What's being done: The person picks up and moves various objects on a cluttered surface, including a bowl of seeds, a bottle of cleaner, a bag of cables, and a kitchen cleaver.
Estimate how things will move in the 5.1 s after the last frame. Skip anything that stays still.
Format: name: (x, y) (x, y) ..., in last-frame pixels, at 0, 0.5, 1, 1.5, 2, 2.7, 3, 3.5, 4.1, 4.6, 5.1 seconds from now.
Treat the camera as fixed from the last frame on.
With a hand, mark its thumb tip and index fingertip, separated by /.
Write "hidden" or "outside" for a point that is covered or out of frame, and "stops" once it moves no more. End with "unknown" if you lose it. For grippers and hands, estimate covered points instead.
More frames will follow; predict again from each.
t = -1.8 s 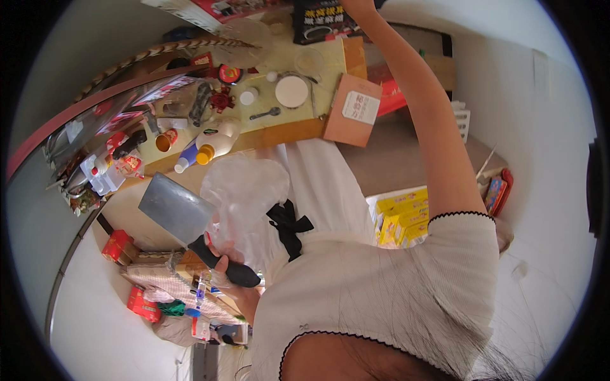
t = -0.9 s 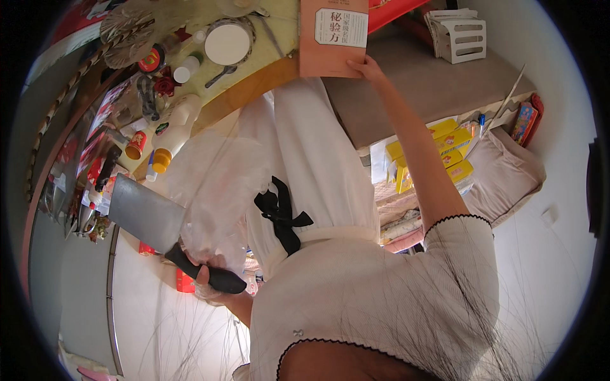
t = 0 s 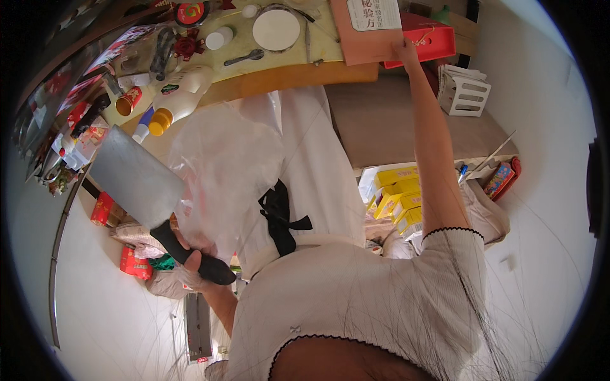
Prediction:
cleaver with black handle: (152, 198) (150, 196) (147, 188) (145, 186) (153, 181) (166, 177) (169, 180) (169, 181) (172, 177) (169, 184) (168, 186)
translucent plastic bag: (224, 176) (224, 172) (221, 166) (218, 158) (227, 156) (236, 163) (238, 165) (235, 168) (237, 164) (233, 166) (227, 170)
salmon-pink book: (370, 24) (362, 18) (362, 18) (353, 21) (356, 11) (361, 7) stops
clear jar with white lid: (276, 28) (276, 28) (276, 28) (276, 28) (276, 28) (276, 28) (276, 28) (276, 28) (276, 28) (247, 91) (231, 83)
black pen: (300, 13) (304, 25) stops
left hand: (197, 252)/(182, 241) (192, 250)/(178, 226) (194, 244)/(179, 230) (192, 237)/(177, 212) (198, 239)/(181, 210) (208, 233)/(193, 218) (209, 235)/(197, 224) (209, 233)/(197, 223) (209, 229)/(199, 221) (207, 236)/(196, 225) (204, 234)/(195, 224)
right hand: (392, 42)/(397, 36) (324, 58)/(319, 36) (306, 6)/outside (381, 51)/(391, 59) (358, 44)/(362, 49) (313, 19)/(326, 7) outside outside (280, 50)/(273, 11) (265, 111)/(238, 84) (248, 47)/(236, 21)

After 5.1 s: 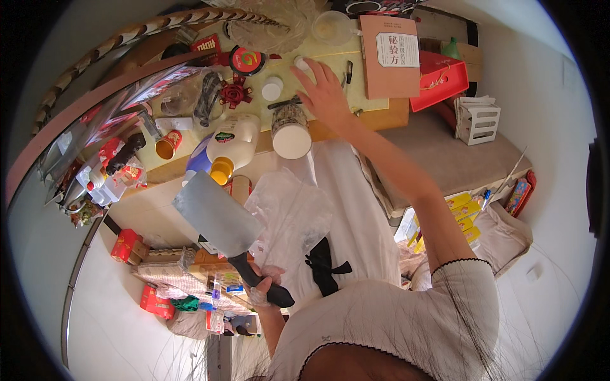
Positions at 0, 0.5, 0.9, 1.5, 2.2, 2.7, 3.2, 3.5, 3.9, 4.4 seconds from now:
cleaver with black handle: (227, 231) (225, 228) (224, 231) (223, 228) (227, 228) (253, 207) (276, 183) (375, 160) (492, 169) (488, 182)
translucent plastic bag: (289, 217) (288, 214) (286, 213) (287, 213) (290, 215) (319, 213) (341, 204) (288, 195) (308, 185) outside
tiny white-capped bottle: (302, 64) (325, 65) (331, 63) stops
white pill bottle: (273, 89) (273, 89) (273, 89) (297, 54) (309, 53) stops
left hand: (268, 278)/(255, 269) (268, 276)/(254, 269) (266, 279)/(253, 270) (268, 279)/(255, 269) (277, 277)/(261, 263) (313, 269)/(293, 258) (327, 255)/(310, 239) (353, 240)/(348, 221) (317, 236)/(327, 217) outside
right hand: (300, 98)/(291, 72) (328, 74)/(322, 63) (296, 94)/(291, 72) (296, 66)/(288, 52) (334, 72)/(335, 59) (338, 220)/(334, 211) (326, 269)/(344, 207) (345, 225)/(355, 191) (481, 180)/(476, 182) (480, 195)/(478, 195)

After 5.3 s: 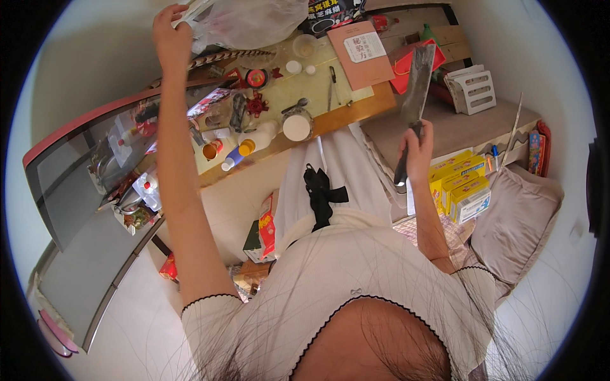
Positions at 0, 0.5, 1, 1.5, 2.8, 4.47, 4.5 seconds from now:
cleaver with black handle: (415, 105) (253, 136) (251, 262) (285, 264) (282, 255) (281, 245) (280, 245)
translucent plastic bag: (253, 21) (255, 42) stops
black pen: (334, 81) (334, 81) (334, 81) (339, 58) (344, 59) stops
slim metal tool: (330, 95) (330, 95) (330, 95) (330, 95) (342, 61) stops
small metal piece: (350, 103) (350, 103) (350, 103) (350, 103) (350, 103) (325, 98) (323, 100)
left hand: (201, 18)/(208, 7) (298, 163)/(303, 162) (260, 269)/(266, 275) (288, 268)/(291, 272) (284, 261)/(287, 266) (282, 252)/(285, 257) (283, 252)/(285, 257)
right hand: (412, 130)/(416, 122) (299, 178)/(290, 144) (341, 104)/(347, 100) (346, 74)/(352, 73) (357, 68)/(360, 69) (327, 101)/(327, 97) (325, 102)/(325, 98)

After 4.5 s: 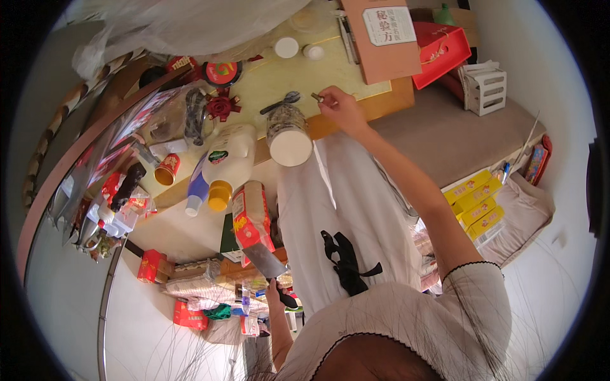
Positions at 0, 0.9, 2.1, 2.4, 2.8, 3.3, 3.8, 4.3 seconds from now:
clear jar with white lid: (289, 138) (291, 137) (339, 85) stops
small metal piece: (316, 97) (259, 74) stops
gray plastic spoon: (281, 102) (281, 102) (281, 102) (281, 102) (286, 97) (278, 87) stops
white jug with yellow cap: (230, 162) (230, 162) (230, 162) (230, 162) (230, 162) (230, 162) (239, 161) (268, 123)
right hand: (319, 101)/(319, 93) (297, 108)/(290, 92) (344, 98)/(354, 63) (327, 113)/(325, 88) (296, 105)/(287, 96) (251, 176)/(228, 153) (259, 182)/(240, 167) (283, 138)/(266, 117)

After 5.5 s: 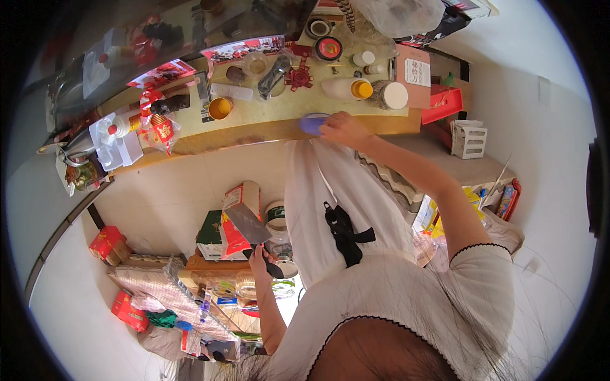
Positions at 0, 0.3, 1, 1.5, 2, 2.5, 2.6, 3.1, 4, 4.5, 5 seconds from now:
cleaver with black handle: (253, 232) (251, 233) (248, 233) (205, 219) (239, 239) (301, 297) (310, 302) (308, 292) hidden hidden hidden
blue bottle with white cap: (315, 124) (348, 113) stops
right hand: (327, 134)/(326, 128) (352, 121)/(355, 115) (330, 134)/(322, 121) (306, 82)/(312, 65) (339, 147)/(336, 144) (304, 119)/(300, 119) (301, 130)/(299, 128) (356, 163)/(354, 160) (337, 195)/(335, 190) (323, 153)/(319, 145) (312, 190)/(310, 184)

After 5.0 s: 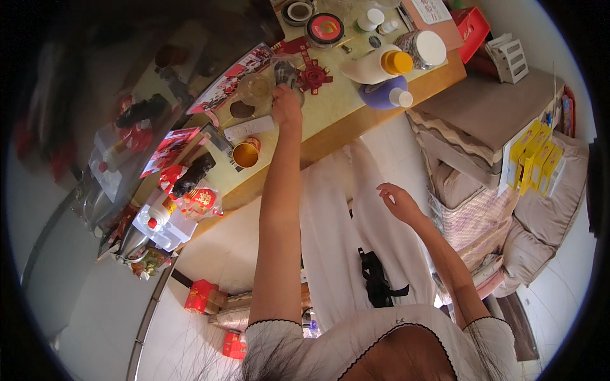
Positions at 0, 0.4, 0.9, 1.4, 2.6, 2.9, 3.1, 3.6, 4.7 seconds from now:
red ribbon bow: (313, 76) (313, 76) (305, 96) (463, 48) outside stops
bag of black cables: (288, 81) (286, 112) (296, 168) (312, 168) (514, 83) (482, 52) (447, 33) (439, 27) (439, 27)
left hand: (290, 93)/(277, 88) (281, 118)/(278, 118) (291, 176)/(291, 175) (302, 177)/(302, 175) (433, 117)/(427, 97) (388, 137)/(384, 121) (361, 157)/(357, 146) (296, 118)/(278, 118) (283, 89)/(241, 97)
right hand: (385, 193)/(381, 187) (347, 133)/(341, 120) (309, 105)/(309, 87) (461, 45)/(462, 43) (460, 121)/(459, 103) (457, 61)/(462, 60) (434, 46)/(438, 46) (439, 137)/(436, 138) (421, 178)/(417, 178)

